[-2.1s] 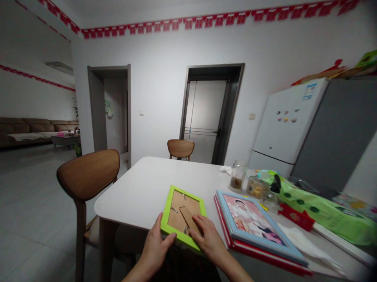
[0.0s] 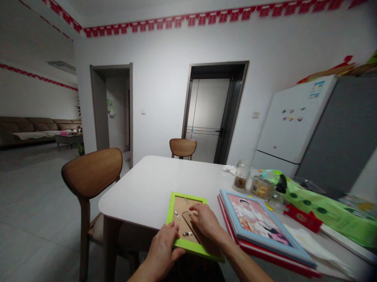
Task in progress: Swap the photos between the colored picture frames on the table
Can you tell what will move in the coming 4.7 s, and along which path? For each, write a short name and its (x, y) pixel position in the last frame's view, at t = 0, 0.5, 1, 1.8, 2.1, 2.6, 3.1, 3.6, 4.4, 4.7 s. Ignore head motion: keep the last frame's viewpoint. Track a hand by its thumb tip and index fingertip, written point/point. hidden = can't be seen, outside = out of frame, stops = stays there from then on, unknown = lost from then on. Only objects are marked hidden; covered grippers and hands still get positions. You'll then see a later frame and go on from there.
lime green picture frame: (192, 224) (193, 224) (195, 227) (196, 225) (200, 235) (196, 226) (196, 225) (196, 218) (197, 226) (197, 225)
brown backing board with stand: (191, 222) (192, 222) (192, 225) (194, 223) (190, 214) (155, 212) (148, 212) stops
photo of a girl with cream paper backing: hidden hidden hidden hidden hidden (194, 219) (194, 219) (192, 209) (171, 217) (172, 218)
left hand: (180, 252)/(180, 229) (180, 252)/(181, 229) (187, 262)/(186, 235) (185, 255)/(185, 232) (179, 225)/(178, 210) (144, 211)/(146, 203) (171, 230)/(172, 214) (204, 231)/(198, 208) (156, 227)/(157, 212) (158, 233)/(157, 212)
right hand: (193, 215)/(190, 209) (205, 214)/(202, 215) (190, 204)/(189, 205) (198, 223)/(193, 213) (191, 212)/(188, 204) (207, 224)/(207, 214) (215, 227)/(211, 211) (207, 209)/(214, 195) (217, 229)/(212, 220) (215, 230)/(211, 222)

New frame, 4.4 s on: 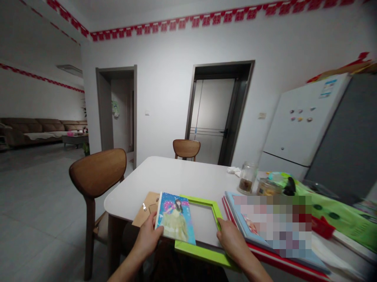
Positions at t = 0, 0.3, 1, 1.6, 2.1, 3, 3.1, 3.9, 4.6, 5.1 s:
lime green picture frame: (201, 228) (202, 227) (206, 230) (206, 230) (203, 227) (200, 224) (200, 224) (200, 224) (193, 220) (193, 221)
brown backing board with stand: (148, 210) (148, 210) (148, 210) (148, 210) (148, 210) (155, 212) (154, 212) (204, 222) (195, 219) (193, 219)
photo of a girl with cream paper backing: (176, 218) (176, 219) (175, 204) (201, 214) (203, 220) (200, 223) (201, 224) (201, 224) hidden hidden
left hand: (160, 227)/(161, 212) (163, 233)/(161, 213) (169, 221)/(177, 208) (190, 225)/(185, 210) (190, 252)/(190, 234) (150, 241)/(157, 218) (143, 231)/(151, 215) (203, 242)/(204, 237) (196, 254)/(191, 240) (188, 252)/(185, 238)
right hand: (222, 231)/(217, 222) (220, 232)/(216, 224) (187, 203)/(191, 193) (215, 211)/(207, 206) (213, 215)/(205, 210) (186, 218)/(186, 212) (163, 228)/(165, 221) (222, 240)/(215, 225) (212, 240)/(204, 231) (204, 218)/(202, 218)

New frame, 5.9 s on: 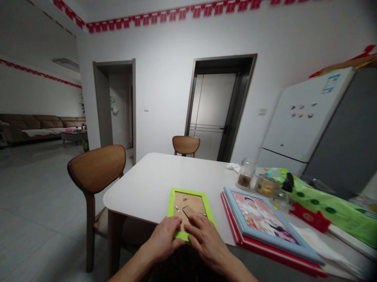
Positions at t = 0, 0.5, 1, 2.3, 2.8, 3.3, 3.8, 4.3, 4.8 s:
lime green picture frame: (191, 215) (190, 216) (192, 219) (192, 223) (193, 224) (214, 192) (270, 200) (268, 215) (217, 191)
brown backing board with stand: (190, 213) (190, 214) (192, 217) (192, 223) (193, 223) hidden hidden hidden hidden
photo of a girl with cream paper backing: hidden hidden hidden hidden hidden hidden (266, 199) (264, 213) (215, 190)
light blue picture frame: (264, 219) (264, 219) (264, 219) (264, 219) (264, 219) (264, 219) (264, 219) (271, 236) (216, 205)
red picture frames: (263, 247) (263, 247) (263, 247) (263, 247) (263, 247) (263, 247) (263, 247) (270, 251) (215, 213)
left hand: (183, 241)/(183, 226) (183, 244)/(184, 227) (184, 249)/(182, 236) (183, 257)/(185, 238) (194, 262)/(198, 239) (216, 206)/(210, 201) (251, 220)/(250, 207) (250, 242)/(250, 217) (197, 209)/(198, 196)
right hand: (192, 233)/(184, 228) (189, 220)/(183, 213) (181, 214)/(179, 217) (188, 197)/(190, 199) (204, 196)/(203, 200) (211, 211)/(204, 205) (289, 207)/(285, 201) (293, 224)/(285, 221) (231, 196)/(232, 195)

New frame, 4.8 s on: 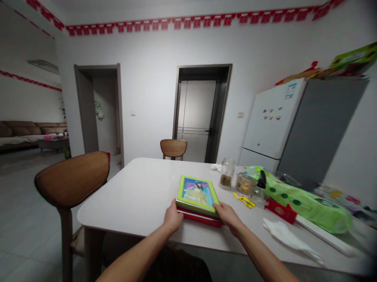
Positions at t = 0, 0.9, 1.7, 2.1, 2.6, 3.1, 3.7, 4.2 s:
lime green picture frame: (197, 194) (173, 184) (173, 184) (176, 186) (186, 221) (182, 239) (183, 243) (180, 239)
brown backing board with stand: hidden hidden hidden hidden (192, 216) (183, 235) stops
photo of a girl with cream paper backing: (197, 193) (185, 184) (185, 184) (178, 185) hidden hidden hidden hidden
light blue picture frame: (197, 208) (176, 183) stops
red picture frames: (198, 217) (179, 199) stops
left hand: (180, 214)/(181, 201) (192, 171)/(177, 149) (165, 169)/(174, 188) (168, 197)/(172, 203) (193, 248)/(198, 226) (202, 270)/(204, 260) (166, 238)/(164, 217) (163, 237)/(162, 219)
right hand: (212, 198)/(213, 196) (189, 171)/(198, 148) (178, 172)/(178, 187) (178, 204)/(174, 198) (214, 205)/(209, 196) (202, 230)/(200, 215) (203, 233)/(197, 226) (199, 224)/(195, 224)

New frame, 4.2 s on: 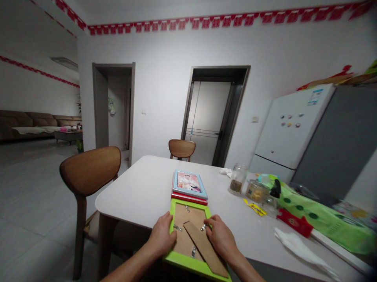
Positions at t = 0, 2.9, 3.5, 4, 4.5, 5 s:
brown backing board with stand: (193, 234) (195, 233) (193, 230) (193, 232) (193, 228) (193, 225)
white tissue: (300, 248) (273, 217) (291, 236) stops
left hand: (173, 233)/(172, 216) (171, 229)/(170, 214) (173, 230)/(172, 215) (173, 230)/(173, 215) (173, 228)/(175, 213) (175, 224)/(176, 211)
right hand: (208, 225)/(204, 224) (287, 229)/(277, 222) (178, 225)/(177, 224) (188, 233)/(183, 230) (192, 247)/(190, 244) (198, 232)/(193, 219)

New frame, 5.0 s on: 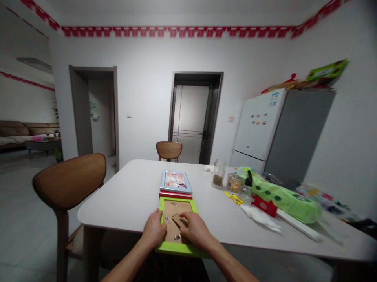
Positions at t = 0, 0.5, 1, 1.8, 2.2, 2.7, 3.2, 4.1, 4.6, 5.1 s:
lime green picture frame: (179, 224) (180, 231) (181, 225) (184, 223) (180, 220) (188, 227) (192, 229) (182, 227) stops
brown backing board with stand: (178, 222) (168, 211) (133, 211) (130, 213) stops
photo of a girl with cream paper backing: hidden hidden (180, 222) (183, 216) (179, 211) (159, 215) (164, 223) (160, 198) (187, 205) (197, 219)
left hand: (163, 224)/(163, 212) (157, 206)/(158, 203) (125, 208)/(126, 207) (208, 253)/(197, 216) (200, 238)/(195, 213) (148, 218)/(151, 203) (148, 233)/(148, 220) (153, 210)/(160, 201) (172, 209)/(173, 203) (182, 251)/(177, 225)
right hand: (184, 228)/(180, 217) (172, 213)/(170, 206) (197, 223)/(198, 212) (197, 213)/(199, 202) (192, 211)/(197, 199) (204, 219)/(206, 211) (209, 223)/(210, 219) (186, 217)/(185, 213) (190, 209)/(188, 202) (199, 211)/(193, 206)

